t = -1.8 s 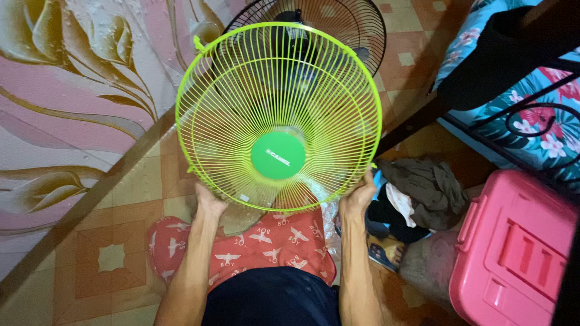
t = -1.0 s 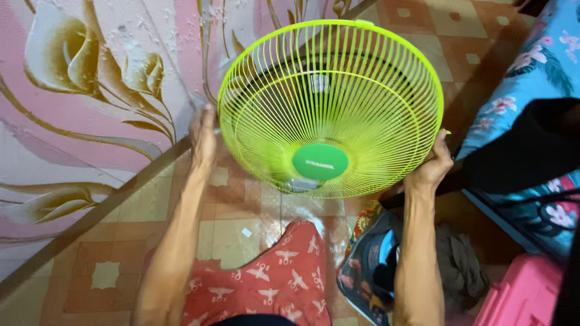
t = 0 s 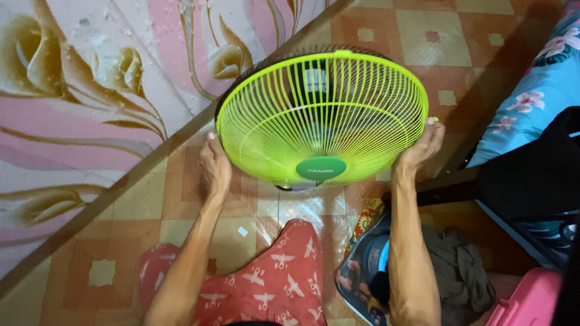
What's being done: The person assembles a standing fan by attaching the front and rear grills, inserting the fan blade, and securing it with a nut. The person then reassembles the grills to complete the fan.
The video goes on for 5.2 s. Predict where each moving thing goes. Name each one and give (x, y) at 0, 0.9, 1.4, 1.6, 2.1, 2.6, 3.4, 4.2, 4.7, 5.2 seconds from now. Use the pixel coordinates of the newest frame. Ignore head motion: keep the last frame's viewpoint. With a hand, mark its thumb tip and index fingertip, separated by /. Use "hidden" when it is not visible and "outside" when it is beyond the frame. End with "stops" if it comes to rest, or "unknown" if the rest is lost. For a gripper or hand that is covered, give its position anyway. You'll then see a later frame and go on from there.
left hand: (214, 137)/(215, 139) (204, 129)/(220, 133) (211, 126)/(212, 131) (211, 126)/(213, 130) (207, 122)/(210, 128) (210, 139)/(214, 128) (223, 152)/(241, 152) (233, 156)/(255, 157) (231, 157)/(249, 158) (221, 178)/(240, 179)
right hand: (434, 122)/(421, 128) (429, 123)/(415, 120) (436, 123)/(423, 118) (434, 121)/(421, 113) (432, 119)/(417, 113) (432, 117)/(427, 101) (398, 151)/(384, 145) (385, 159)/(372, 156) (386, 165)/(377, 161) (374, 184)/(364, 178)

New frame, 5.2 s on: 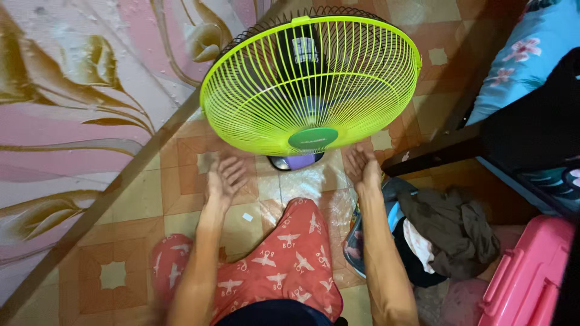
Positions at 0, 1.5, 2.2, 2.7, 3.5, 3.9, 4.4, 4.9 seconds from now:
lime green front fan grill: (310, 89) (304, 91) (308, 93) (311, 94) (314, 102) (318, 101) (321, 105) (318, 100)
left hand: (215, 159)/(234, 158) (193, 104)/(203, 105) (200, 116)/(204, 110) (188, 125)/(192, 120) (242, 141)/(256, 144) (237, 144)/(254, 149) (248, 142)/(262, 145) (222, 141)/(242, 137)
right hand: (368, 152)/(357, 147) (440, 58)/(416, 64) (433, 59)/(426, 58) (395, 113)/(377, 119) (360, 131)/(344, 134) (361, 135)/(344, 138) (360, 137)/(343, 140) (367, 133)/(357, 134)

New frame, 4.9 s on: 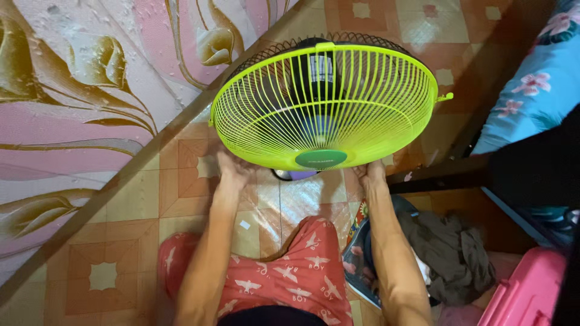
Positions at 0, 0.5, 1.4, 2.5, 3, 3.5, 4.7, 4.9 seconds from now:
lime green front fan grill: (324, 109) (318, 102) (295, 156) (190, 211) (190, 205) (183, 207) (201, 199) (201, 199)
translucent blue fan blade: (321, 127) (321, 127) (321, 127) (321, 127) (321, 127) (321, 127) (325, 101) (326, 99)
white blade nut: (320, 139) (320, 139) (320, 139) (320, 139) (320, 139) (320, 139) (320, 139) (325, 111)
left hand: (222, 146)/(244, 143) (220, 143)/(235, 135) (184, 164)/(215, 155) (131, 227)/(138, 220) (137, 225)/(140, 221) (150, 218)/(140, 215) (303, 101)/(300, 95) (314, 101)/(313, 89)
right hand: (371, 146)/(361, 146) (371, 145)/(362, 144) (358, 169)/(348, 168) (268, 189)/(262, 185) (259, 195)/(256, 183) (265, 188)/(269, 179) (337, 115)/(329, 120) (329, 110)/(333, 120)

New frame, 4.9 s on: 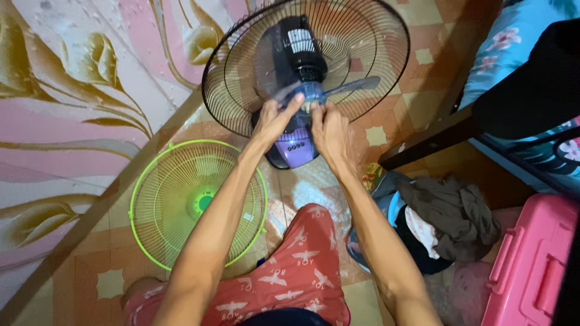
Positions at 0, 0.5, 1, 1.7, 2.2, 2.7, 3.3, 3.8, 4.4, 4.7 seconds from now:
right hand: (315, 105)/(320, 115) (308, 106)/(319, 112) (318, 102)/(312, 110) (321, 105)/(307, 117) (319, 104)/(307, 118) (324, 104)/(310, 116) (323, 104)/(317, 113) (323, 104)/(310, 115) (321, 108)/(315, 117) (308, 112)/(300, 123)

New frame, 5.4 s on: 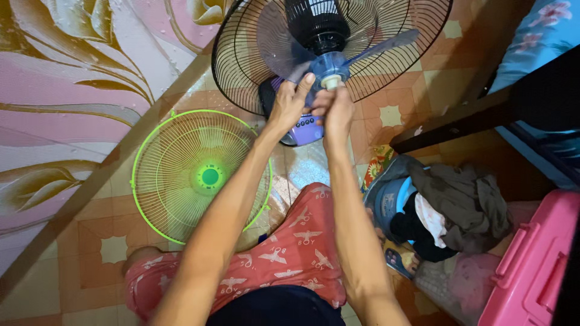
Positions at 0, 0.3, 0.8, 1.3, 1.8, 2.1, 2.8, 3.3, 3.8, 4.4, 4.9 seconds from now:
translucent blue fan blade: (330, 70) (330, 67) (329, 70) (328, 71) (330, 70) (327, 71) (328, 74) (329, 76) (329, 78) (326, 113) (208, 194)
white blade nut: (332, 81) (331, 80) (331, 83) (329, 84) (332, 84) (329, 83) (332, 88) (336, 114) (334, 136) (321, 155) (251, 195)
left hand: (312, 75)/(313, 65) (311, 74)/(312, 65) (309, 77)/(313, 68) (309, 76)/(311, 67) (310, 76)/(312, 68) (306, 78)/(312, 72) (307, 84)/(308, 69) (324, 101)/(313, 70) (322, 92)/(313, 76) (317, 124)/(313, 103) (206, 201)/(201, 187)
right hand: (345, 82)/(326, 92) (340, 81)/(335, 89) (334, 84)/(330, 92) (339, 83)/(331, 96) (336, 86)/(334, 97) (336, 87)/(325, 96) (340, 90)/(326, 96) (341, 120)/(330, 121) (339, 141)/(326, 142) (326, 158)/(315, 159) (254, 197)/(252, 202)

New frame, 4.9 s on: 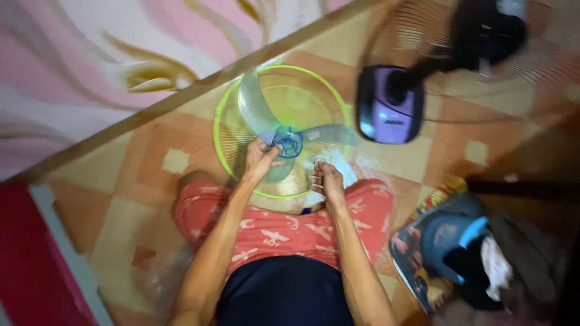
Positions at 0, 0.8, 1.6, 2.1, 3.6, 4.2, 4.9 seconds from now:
translucent blue fan blade: (286, 142) (271, 138) stops
black wire rear fan grill: (485, 50) (485, 50) (485, 50) (485, 50) (491, 37) (483, 44) (475, 47)
black grill locking ring: (494, 47) (494, 47) (494, 47) (494, 47) (479, 45) (479, 50) (509, 37)
left hand: (280, 149)/(280, 135) (267, 142)/(265, 139) (297, 148)/(296, 147) (370, 64)/(363, 45) (382, 8)/outside (363, 39)/(373, 10) (354, 57)/(352, 46)
right hand: (323, 164)/(318, 168) (299, 166)/(295, 165) (380, 149)/(369, 147) (490, 55)/(455, 68) (450, 52)/(451, 66) (487, 56)/(445, 66) (479, 42)/(504, 48)

